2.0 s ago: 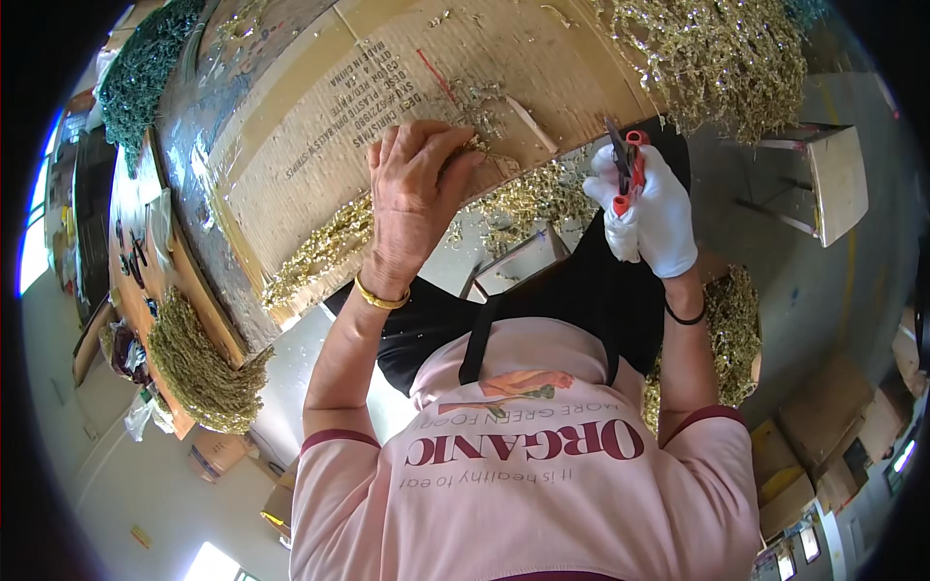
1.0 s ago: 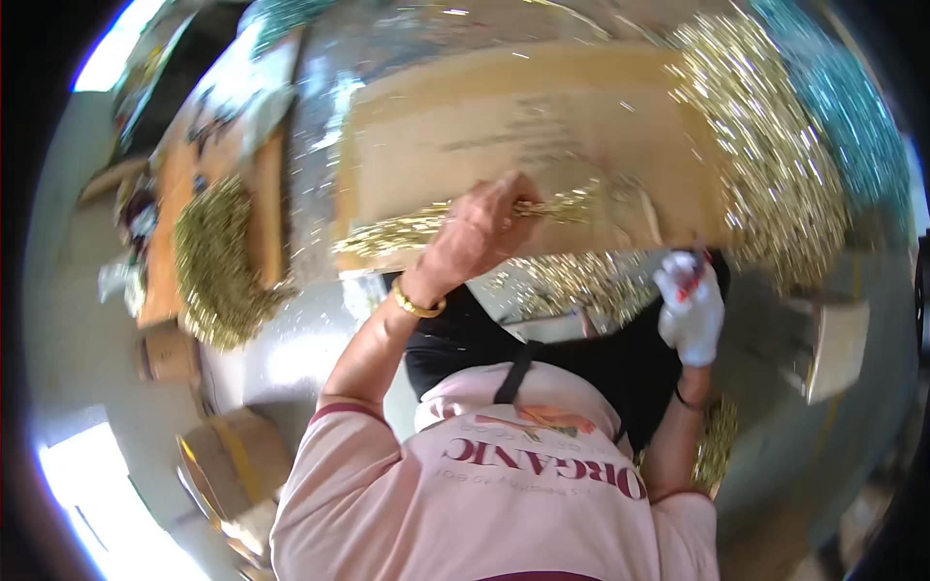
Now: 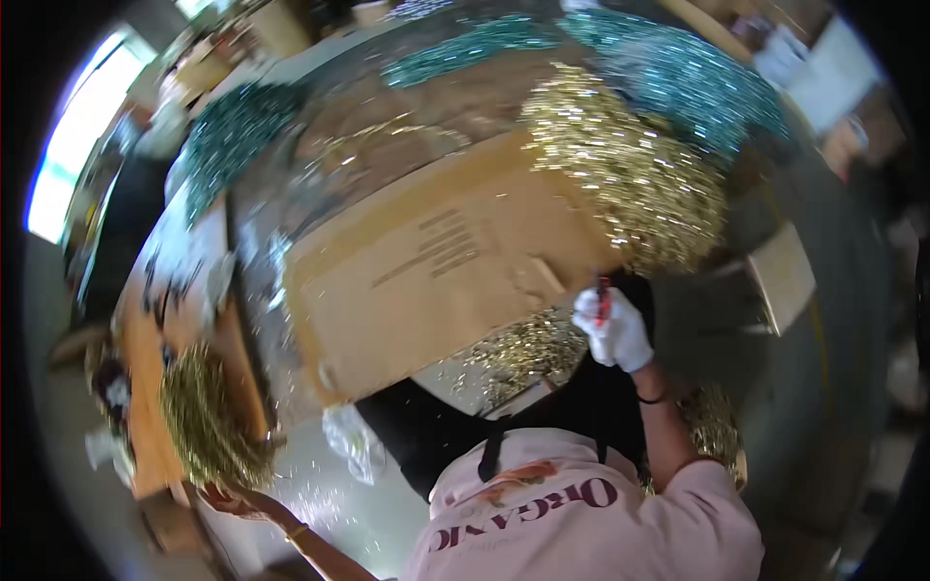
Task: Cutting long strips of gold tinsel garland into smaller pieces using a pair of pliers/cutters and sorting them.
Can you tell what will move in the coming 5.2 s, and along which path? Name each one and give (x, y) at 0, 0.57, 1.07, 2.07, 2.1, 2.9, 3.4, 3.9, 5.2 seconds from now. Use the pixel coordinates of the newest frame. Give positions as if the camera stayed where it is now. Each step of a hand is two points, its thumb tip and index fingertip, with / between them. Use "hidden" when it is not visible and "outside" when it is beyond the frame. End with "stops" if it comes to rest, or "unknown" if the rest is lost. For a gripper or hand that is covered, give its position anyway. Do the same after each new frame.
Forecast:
red-handled scissors: (602, 301) (669, 339) (732, 338) (616, 222) stops
bundle of gold tinsel strands: hidden hidden (796, 155) (487, 325) (487, 330) (454, 326) (429, 313) (427, 319) (444, 320)
left hand: (218, 469)/(201, 477) (565, 72)/(562, 76) outside (459, 325)/(451, 294) (472, 322)/(464, 290) (295, 347)/(294, 331) (323, 358)/(324, 347) (321, 370)/(320, 362) (520, 296)/(522, 286)
right hand: (604, 299)/(599, 304) (680, 337)/(650, 316) (749, 352)/(727, 304) (544, 259)/(553, 199) (509, 281)/(507, 198) (579, 338)/(568, 307) (547, 279)/(533, 261) (556, 272)/(530, 257) (543, 288)/(538, 269)

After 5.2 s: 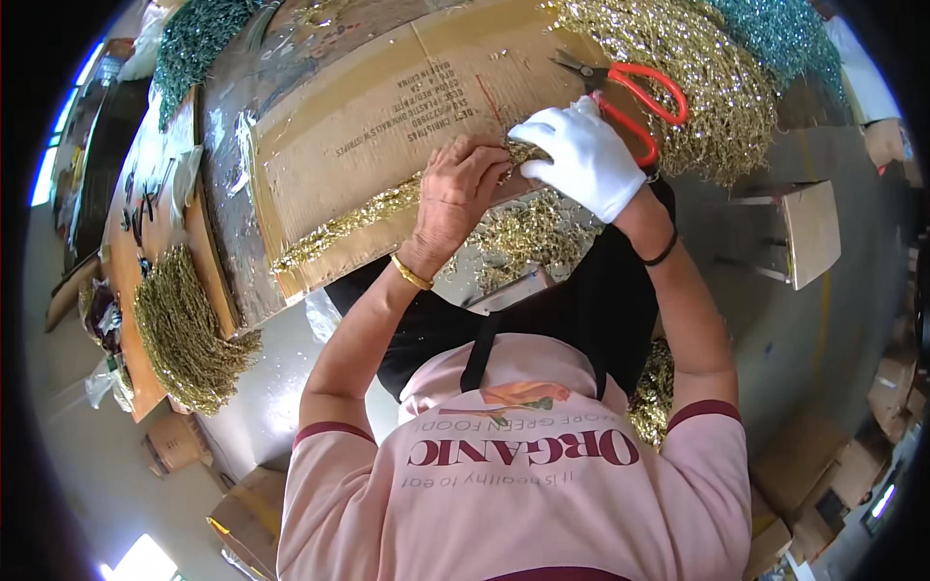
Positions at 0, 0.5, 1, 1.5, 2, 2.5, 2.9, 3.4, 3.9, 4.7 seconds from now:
bundle of gold tinsel strands: (407, 195) (411, 191) (396, 200) (407, 190) (404, 192) (370, 218) (376, 207) (378, 209) (379, 211) (403, 193)
left hand: (500, 168)/(503, 157) (507, 174)/(504, 160) (495, 173)/(499, 151) (430, 190)/(436, 172) (434, 189)/(440, 171) (439, 195)/(446, 172) (279, 278)/(277, 261) (280, 281)/(279, 270) (279, 282)/(278, 272) (509, 157)/(508, 139)
right hand: (529, 161)/(524, 138) (549, 154)/(545, 146) (528, 166)/(524, 153) (531, 168)/(527, 155) (529, 162)/(522, 154) (492, 190)/(468, 143) (501, 169)/(481, 129) (517, 155)/(497, 130) (527, 153)/(510, 130) (521, 151)/(518, 136)

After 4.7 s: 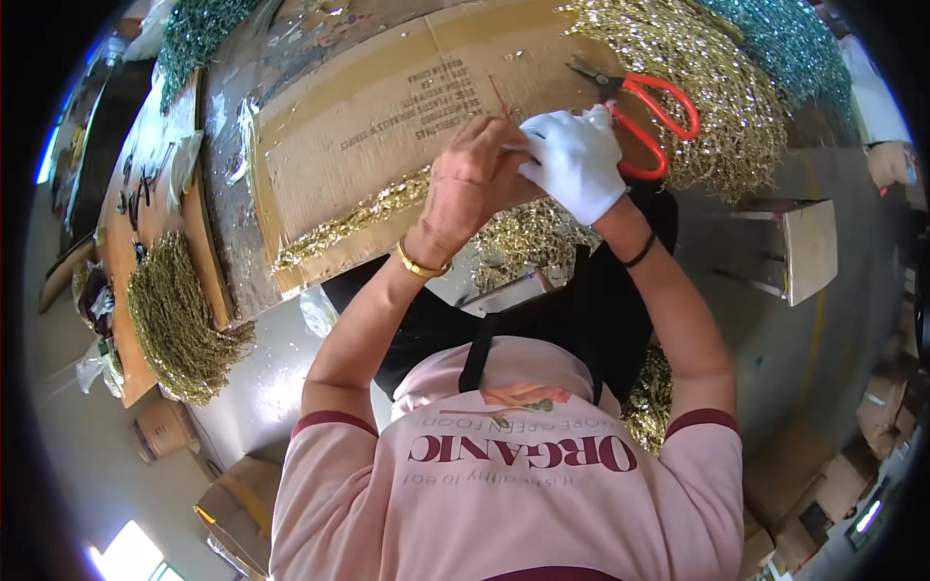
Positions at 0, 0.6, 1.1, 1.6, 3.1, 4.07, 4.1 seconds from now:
red-handled scissors: (636, 107) (636, 107) (636, 107) (631, 109) (614, 244) (566, 250) (566, 250)
left hand: (520, 161)/(521, 142) (515, 161)/(516, 149) (516, 168)/(522, 156) (516, 164)/(517, 154) (514, 184)/(523, 172) stops
right hand: (531, 154)/(530, 139) (558, 153)/(549, 139) (577, 138)/(584, 111) (640, 132)/(659, 91) (619, 241)/(584, 250) (556, 248)/(549, 266) (557, 245)/(547, 262)

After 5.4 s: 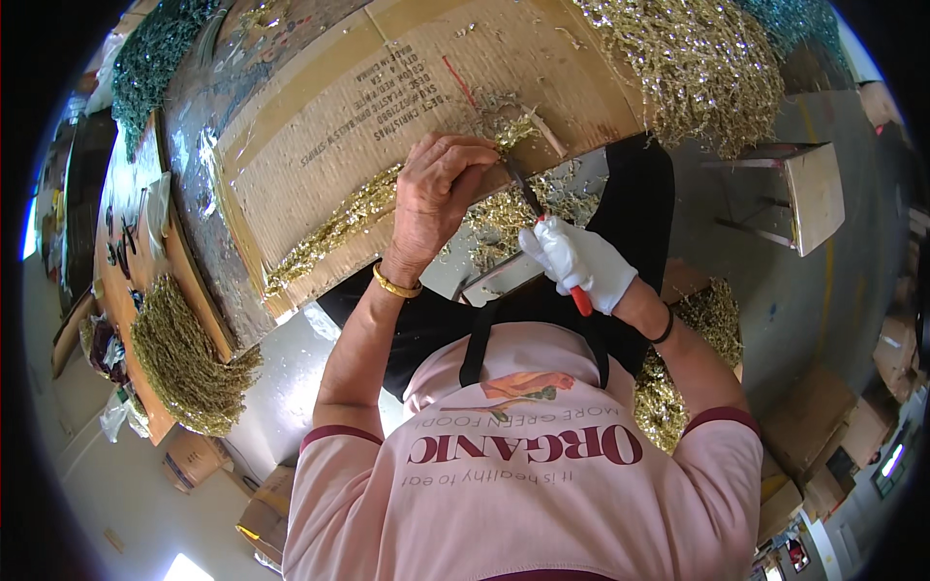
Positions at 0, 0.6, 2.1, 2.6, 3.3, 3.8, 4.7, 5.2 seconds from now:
right hand: (546, 270)/(531, 236) (551, 248)/(538, 241) (539, 246)/(545, 232) (534, 245)/(540, 261) (554, 269)/(518, 247) (539, 248)/(533, 241) (526, 255)/(519, 244) (533, 258)/(510, 254)

